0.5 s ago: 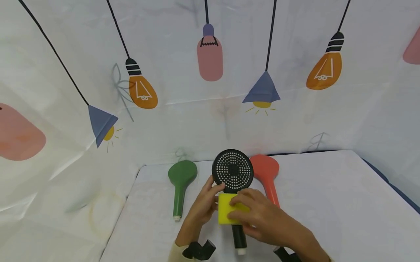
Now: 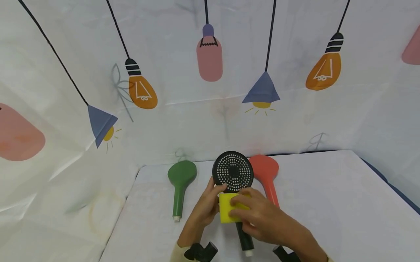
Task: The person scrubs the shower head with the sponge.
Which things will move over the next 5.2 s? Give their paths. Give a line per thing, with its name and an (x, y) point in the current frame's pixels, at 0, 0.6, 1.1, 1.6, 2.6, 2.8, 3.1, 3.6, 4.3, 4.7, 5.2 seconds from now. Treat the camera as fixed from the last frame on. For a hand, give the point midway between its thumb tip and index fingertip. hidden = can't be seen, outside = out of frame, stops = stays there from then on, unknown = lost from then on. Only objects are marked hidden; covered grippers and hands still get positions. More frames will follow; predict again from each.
black shower head: (235, 186) (224, 178) (223, 175) (229, 170) (235, 189) (236, 192) (235, 193) (225, 176) (219, 175) (222, 177) (229, 181)
yellow sponge: (234, 208) (234, 232) (235, 225) (240, 192) (249, 178) (248, 178) (248, 179) (237, 192) (228, 224) (233, 209) (245, 185)
left hand: (222, 178) (213, 172) (211, 171) (222, 178) (236, 184) (237, 185) (237, 183) (225, 178) (214, 172) (221, 179) (234, 193)
right hand: (237, 224) (241, 248) (240, 241) (245, 207) (256, 189) (253, 189) (254, 192) (243, 204) (234, 238) (238, 223) (249, 197)

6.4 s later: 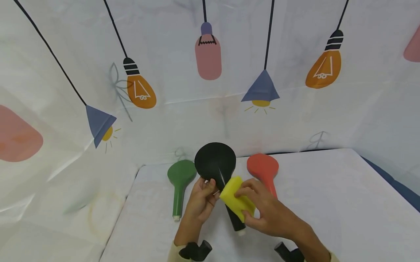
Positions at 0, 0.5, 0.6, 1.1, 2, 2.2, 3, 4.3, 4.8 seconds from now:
red shower head: (265, 174) (265, 174) (265, 174) (265, 174) (265, 174) (265, 174) (265, 174) (284, 172) (289, 185)
yellow sponge: (238, 198) (238, 213) (238, 215) (246, 233) (267, 210) (267, 209) (275, 204) (285, 189) (274, 174)
left hand: (216, 178) (210, 175) (209, 175) (207, 175) (216, 179) (216, 180) (215, 182) (265, 184) (248, 193)
right hand: (242, 208) (244, 224) (244, 227) (250, 241) (271, 218) (271, 217) (278, 211) (288, 195) (277, 185)

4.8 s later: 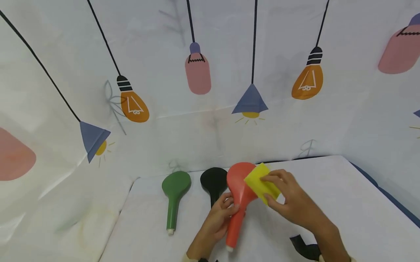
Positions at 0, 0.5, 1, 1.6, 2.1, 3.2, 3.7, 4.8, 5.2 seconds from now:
red shower head: (241, 195) (235, 203) (253, 208) (243, 207) (247, 192) (245, 206) (231, 191) (248, 205) (239, 199)
yellow sponge: (262, 183) (247, 191) (279, 171) (255, 183) (236, 203) (273, 174) (258, 181) (274, 171) (268, 173)
left hand: (240, 202) (237, 205) (245, 219) (242, 214) (241, 210) (237, 217) (226, 201) (240, 213) (233, 207)
right hand: (265, 193) (252, 203) (282, 179) (258, 193) (241, 215) (276, 179) (260, 189) (275, 178) (270, 181)

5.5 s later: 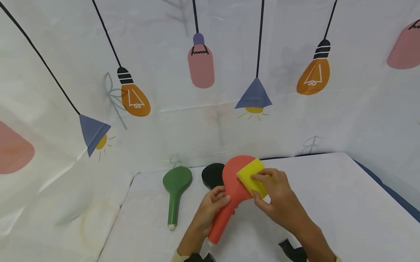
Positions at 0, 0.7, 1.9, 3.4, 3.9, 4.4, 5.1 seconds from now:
red shower head: (236, 191) (229, 181) (247, 199) (237, 177) (229, 174) (225, 182) (235, 189)
yellow sponge: (253, 178) (221, 202) (279, 171) (239, 187) (234, 191) (233, 211) (248, 187)
left hand: (231, 194) (218, 192) (237, 205) (231, 196) (227, 191) (222, 187) (232, 198)
right hand: (255, 189) (226, 215) (287, 171) (241, 201) (239, 206) (240, 224) (255, 198)

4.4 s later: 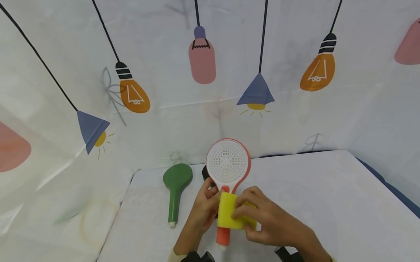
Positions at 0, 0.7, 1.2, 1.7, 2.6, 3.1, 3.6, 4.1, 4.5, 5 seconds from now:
red shower head: (227, 180) (237, 188) (249, 199) (247, 197) (245, 202) (255, 208) (251, 209) (251, 185) (248, 200) (254, 202)
yellow sponge: (235, 211) (251, 187) (270, 170) (257, 177) (246, 188) (271, 169) (256, 177) (249, 193) (256, 186) (277, 169)
left hand: (223, 186) (234, 196) (243, 204) (242, 202) (241, 204) (250, 211) (250, 210) (245, 201) (244, 202) (250, 206)
right hand: (242, 224) (257, 198) (273, 181) (260, 190) (245, 199) (270, 178) (257, 187) (252, 204) (261, 196) (278, 178)

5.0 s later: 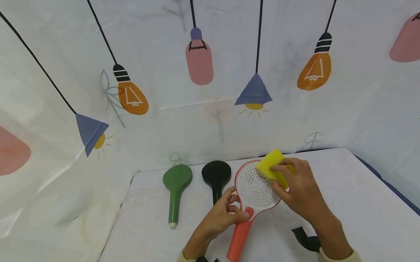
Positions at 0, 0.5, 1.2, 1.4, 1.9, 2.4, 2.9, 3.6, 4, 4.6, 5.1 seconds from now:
red shower head: (253, 202) (244, 199) (233, 181) (227, 187) (225, 187) (233, 191) (230, 187) (225, 186) (227, 187) (231, 188) (219, 180)
yellow sponge: (274, 168) (257, 180) (240, 197) (235, 213) (234, 223) (249, 185) (243, 188) (233, 218) (231, 230) (229, 214) (232, 232)
left hand: (249, 205) (240, 197) (224, 185) (216, 182) (214, 181) (220, 184) (217, 181) (208, 176) (215, 180) (223, 183) (206, 175)
right hand: (276, 177) (259, 190) (243, 211) (240, 228) (240, 237) (251, 198) (245, 201) (238, 233) (236, 245) (233, 231) (240, 247)

